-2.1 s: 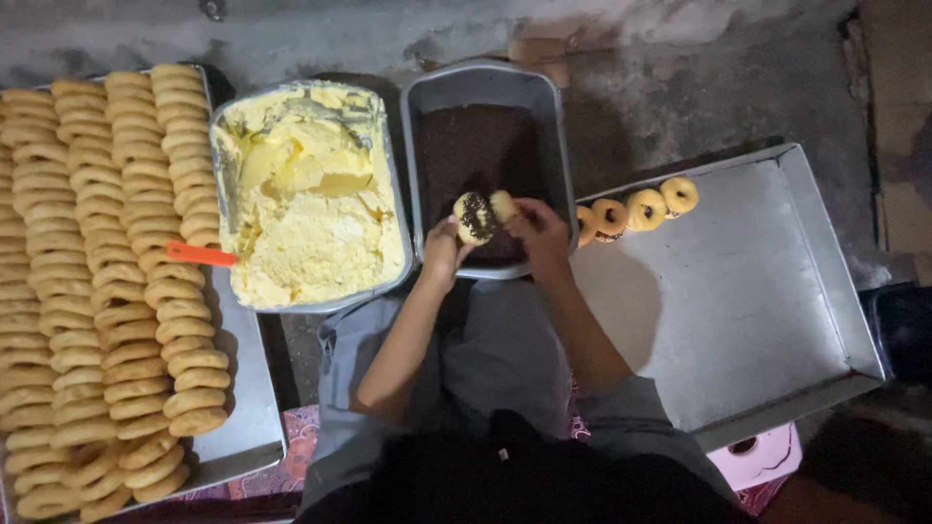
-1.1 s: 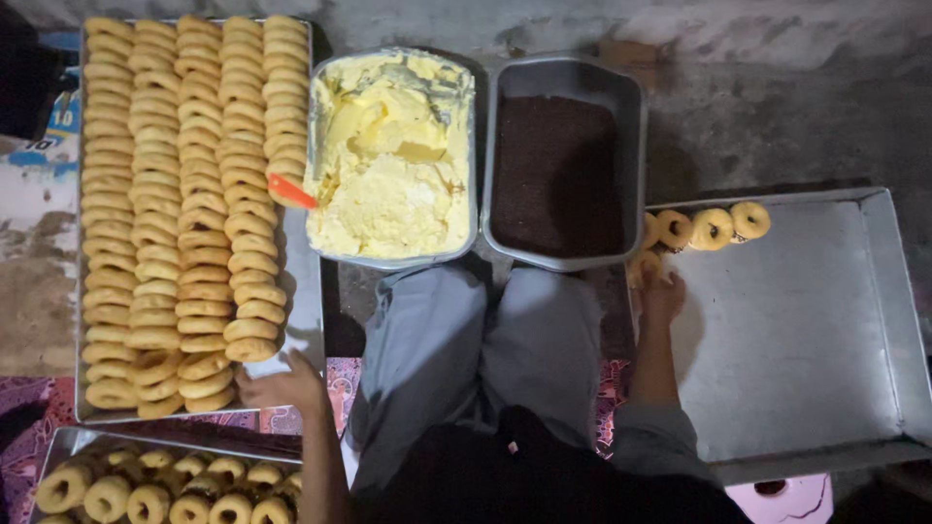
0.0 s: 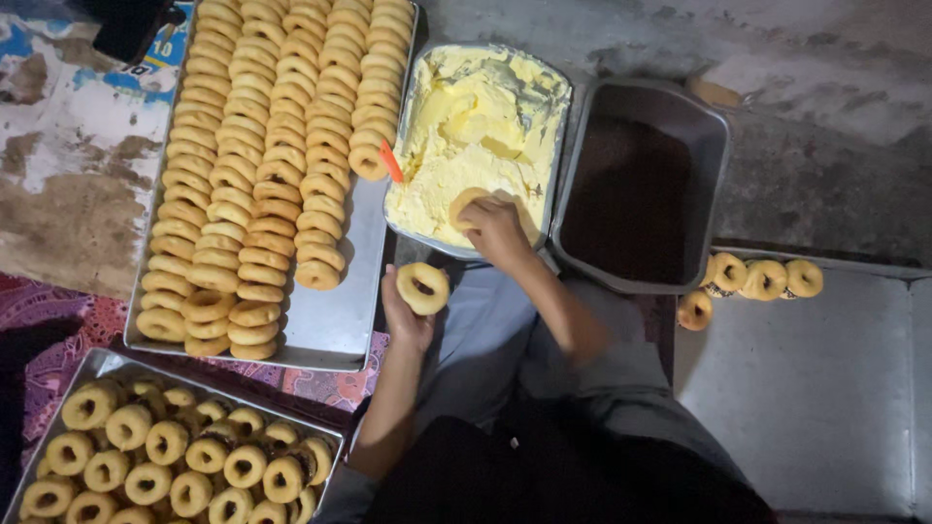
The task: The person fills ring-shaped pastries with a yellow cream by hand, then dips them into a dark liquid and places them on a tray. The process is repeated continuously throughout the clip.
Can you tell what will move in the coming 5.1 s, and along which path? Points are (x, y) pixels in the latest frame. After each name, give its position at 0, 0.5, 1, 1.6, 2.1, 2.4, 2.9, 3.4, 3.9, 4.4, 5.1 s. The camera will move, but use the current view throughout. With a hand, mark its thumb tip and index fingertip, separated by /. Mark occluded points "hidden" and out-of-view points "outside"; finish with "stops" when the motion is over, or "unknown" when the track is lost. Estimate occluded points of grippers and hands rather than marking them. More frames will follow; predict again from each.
ring doughnut: (470, 208) (471, 219) (493, 200) (630, 245) (646, 216) (676, 233) (699, 353) stops
ring doughnut: (422, 288) (433, 270) (448, 262) (591, 245) (630, 227) (658, 235) hidden hidden hidden hidden hidden
ring doughnut: (317, 274) (317, 274) (317, 274) (317, 274) (317, 274) (317, 274) (317, 274) (321, 277) (492, 274) (457, 216) (464, 254)
ring doughnut: (320, 258) (320, 258) (320, 258) (320, 258) (320, 258) (320, 258) (320, 258) (387, 273) (465, 290) (421, 279) (431, 259)
left hand: (387, 271)/(420, 267) (401, 261)/(426, 249) (422, 268)/(435, 248) (579, 249)/(577, 243) (602, 218)/(618, 218) (620, 222)/(618, 215) (346, 313)/(314, 316) (323, 269)/(303, 277) (448, 280)/(443, 277) (388, 272)/(416, 260) (406, 257)/(427, 241)
right hand: (465, 237)/(461, 224) (466, 241)/(460, 231) (477, 229)/(474, 219) (625, 244)/(629, 243) (651, 238)/(658, 225) (668, 250)/(679, 235) (703, 345)/(697, 354) (664, 297)/(683, 293) (500, 284)/(504, 262) (452, 238)/(445, 221) (463, 282)/(451, 265)

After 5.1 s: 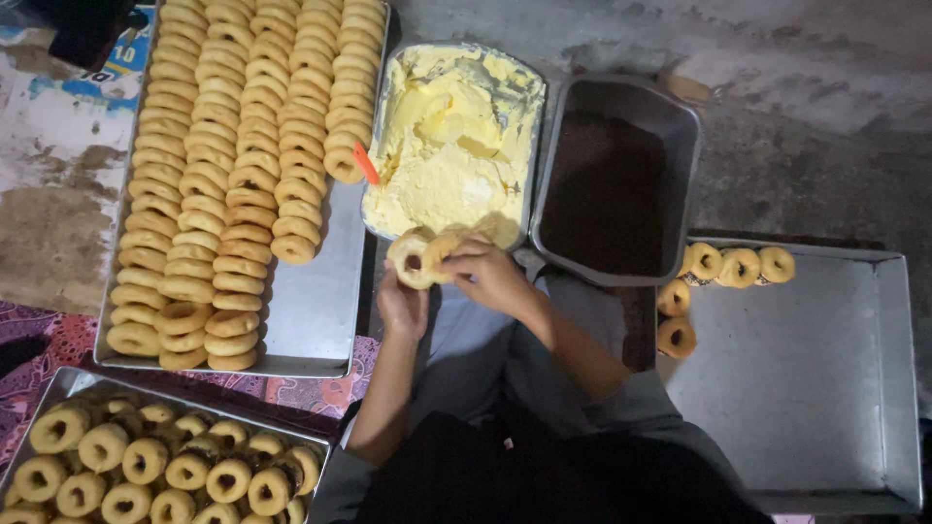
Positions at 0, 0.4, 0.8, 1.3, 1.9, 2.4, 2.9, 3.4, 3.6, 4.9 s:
ring doughnut: (446, 255) (447, 256) (589, 228) (627, 226) (685, 293) (673, 374) stops
ring doughnut: (412, 262) (437, 270) (536, 261) (586, 223) hidden hidden hidden hidden hidden hidden
ring doughnut: (294, 249) (294, 249) (294, 249) (294, 249) (294, 249) (295, 253) (459, 272) (419, 274) (444, 222) (628, 237)
ring doughnut: (297, 231) (297, 231) (297, 231) (297, 231) (297, 231) (297, 237) (431, 280) (396, 280) (393, 277) (587, 228)
left hand: (386, 261)/(407, 244) (428, 268)/(436, 248) (523, 257)/(532, 250) (574, 219)/(582, 220) (545, 234)/(542, 211) (309, 251)/(265, 248) (421, 284)/(410, 272) (396, 287)/(383, 285) (362, 271)/(384, 261) (582, 234)/(577, 228)
right hand: (446, 283)/(432, 267) (463, 275)/(451, 259) (583, 246)/(586, 233) (639, 235)/(640, 223) (695, 307)/(692, 294) (690, 376)/(696, 370) (527, 300)/(525, 275) (426, 282)/(429, 269) (435, 239)/(429, 227) (640, 233)/(637, 231)

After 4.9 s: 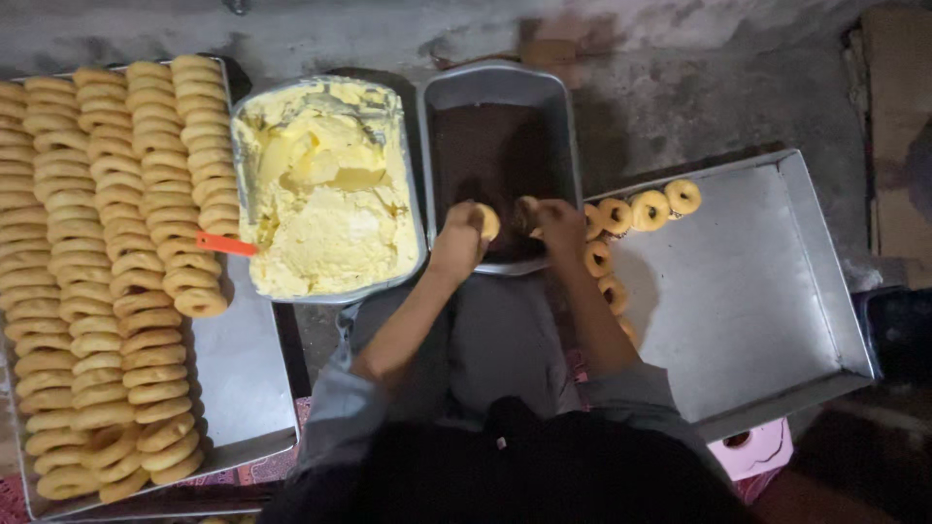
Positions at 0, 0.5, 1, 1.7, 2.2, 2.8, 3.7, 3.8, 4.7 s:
ring doughnut: (529, 217) (491, 215) (676, 341) (625, 375) stops
ring doughnut: (201, 303) (201, 303) (201, 303) (183, 302) (407, 321) (316, 286) (331, 314) (342, 306) (521, 213)
ring doughnut: (192, 282) (192, 282) (192, 282) (281, 316) (351, 343) (313, 325) (330, 319) (329, 316) (480, 221)
left hand: (477, 232)/(471, 226) (471, 218)/(487, 210) (322, 302)/(310, 296) (196, 296)/(146, 317) (342, 357)/(335, 347) (264, 339)/(293, 319) (305, 326)/(325, 305) (298, 327)/(320, 306) (474, 216)/(468, 210)
right hand: (536, 212)/(534, 209) (517, 222)/(530, 198) (668, 349)/(674, 336) (641, 357)/(666, 357) (395, 318)/(391, 303) (314, 321)/(299, 310) (348, 339)/(327, 333) (359, 319)/(342, 312) (538, 211)/(533, 203)

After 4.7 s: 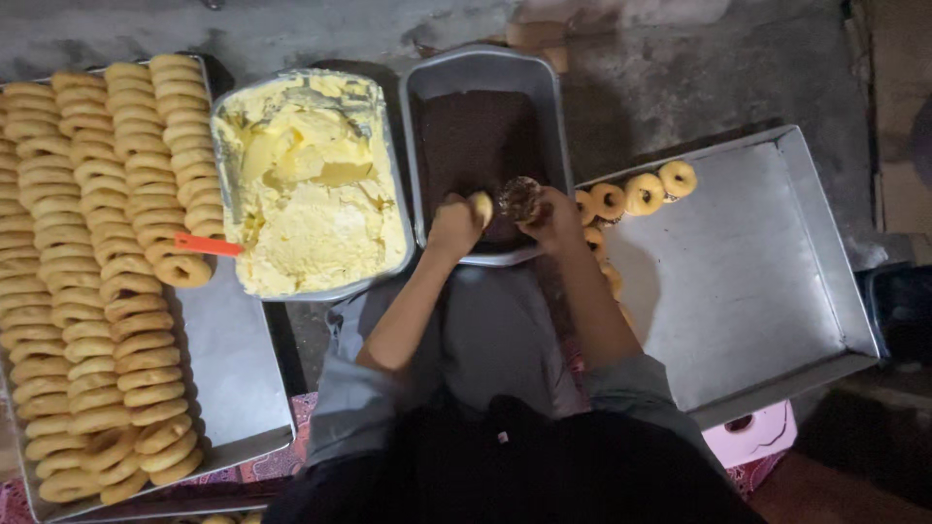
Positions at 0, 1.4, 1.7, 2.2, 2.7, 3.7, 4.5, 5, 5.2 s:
ring doughnut: (520, 199) (646, 398) stops
ring doughnut: hidden (183, 468) (196, 461) (218, 448) (365, 368) (285, 305) (324, 314) (499, 213) (516, 199)
ring doughnut: hidden (176, 454) (216, 444) (288, 425) (369, 404) (303, 337) (328, 307) (457, 226) (473, 217)
left hand: (471, 204)/(466, 198) (218, 444)/(169, 489) (196, 416)/(130, 462) (238, 424)/(209, 445) (371, 404)/(348, 374) (275, 336)/(298, 318) (319, 318)/(330, 292) (453, 237)/(450, 233) (466, 213)/(463, 209)
right hand: (537, 197)/(531, 189) (658, 399)/(649, 384) (726, 393)/(726, 382) (603, 333)/(603, 323) (371, 349)/(363, 338) (306, 313)/(292, 305) (354, 320)/(338, 308) (499, 219)/(497, 208) (529, 198)/(523, 188)

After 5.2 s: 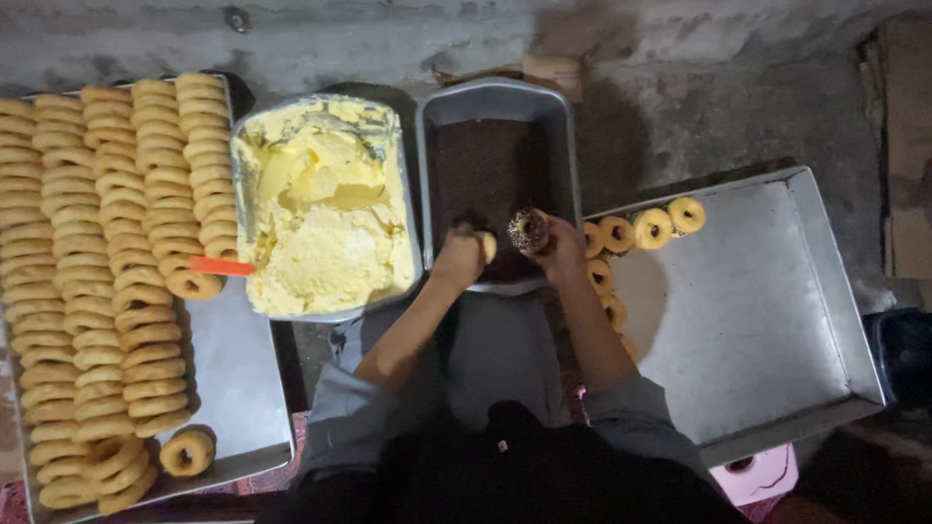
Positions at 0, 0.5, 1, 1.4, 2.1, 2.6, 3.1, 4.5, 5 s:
ring doughnut: (529, 230) (492, 220) (651, 278) (618, 276) (624, 281) stops
ring doughnut: (194, 284) (194, 284) (194, 284) (194, 284) (336, 358) (329, 312) (345, 264) (490, 223) (665, 256)
ring doughnut: (176, 268) (176, 268) (176, 268) (176, 268) (355, 367) (326, 347) (331, 320) (480, 237) hidden
left hand: (479, 241)/(476, 237) (473, 230)/(487, 223) (324, 342)/(316, 336) (176, 321)/(121, 331) (295, 384)/(293, 368) (260, 366)/(290, 351) (280, 352)/(301, 328) (468, 236)/(486, 230) (345, 324)/(318, 300)
right hand: (542, 229)/(536, 218) (513, 223)/(518, 205) (658, 275)/(656, 270) (626, 279)/(649, 274) (367, 359)/(360, 338) (312, 353)/(295, 335) (322, 308)/(308, 298) (510, 237)/(523, 215) (668, 254)/(667, 250)

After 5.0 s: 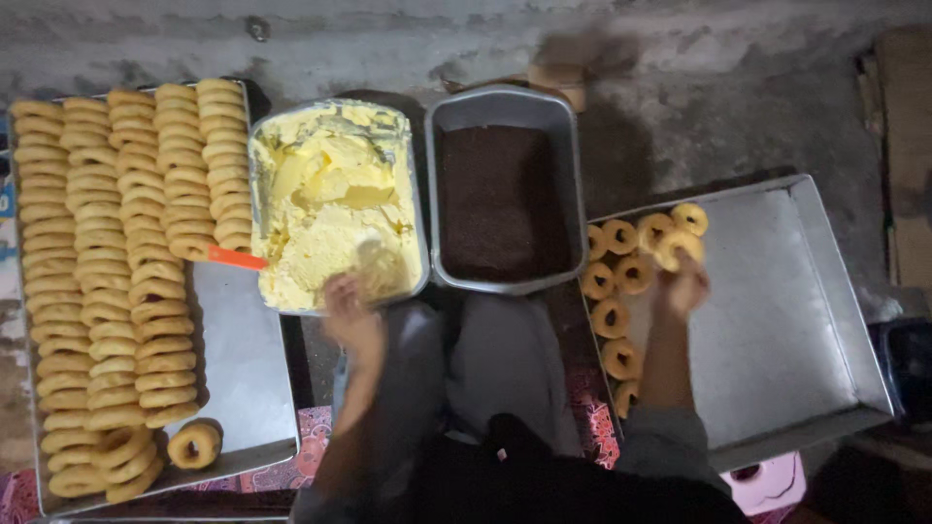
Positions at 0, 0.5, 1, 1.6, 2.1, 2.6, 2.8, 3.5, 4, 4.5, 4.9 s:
ring doughnut: hidden (239, 232) (314, 340) (345, 263) (319, 292) (400, 297) (514, 252) (501, 217) (688, 304) (643, 310) (640, 312)
ring doughnut: hidden hidden (331, 348) (330, 330) (333, 320) (381, 289) (443, 256) (494, 232) hidden hidden hidden
left hand: (367, 301)/(344, 276) (238, 230)/(214, 215) (295, 350)/(301, 330) (296, 337)/(319, 316) (310, 330)/(321, 309) (365, 303)/(378, 284) (435, 260)/(438, 251) (481, 225)/(494, 219) (356, 304)/(345, 293) (182, 244)/(163, 246) (197, 206)/(180, 220)
right hand: (683, 247)/(682, 245) (690, 246)/(704, 269) (387, 333)/(382, 329) (349, 281)/(333, 275) (337, 300)/(319, 292) (422, 315)/(409, 306) (503, 257)/(503, 256) (525, 227)/(534, 202) (703, 299)/(695, 291) (662, 304)/(679, 311) (682, 304)/(712, 308)

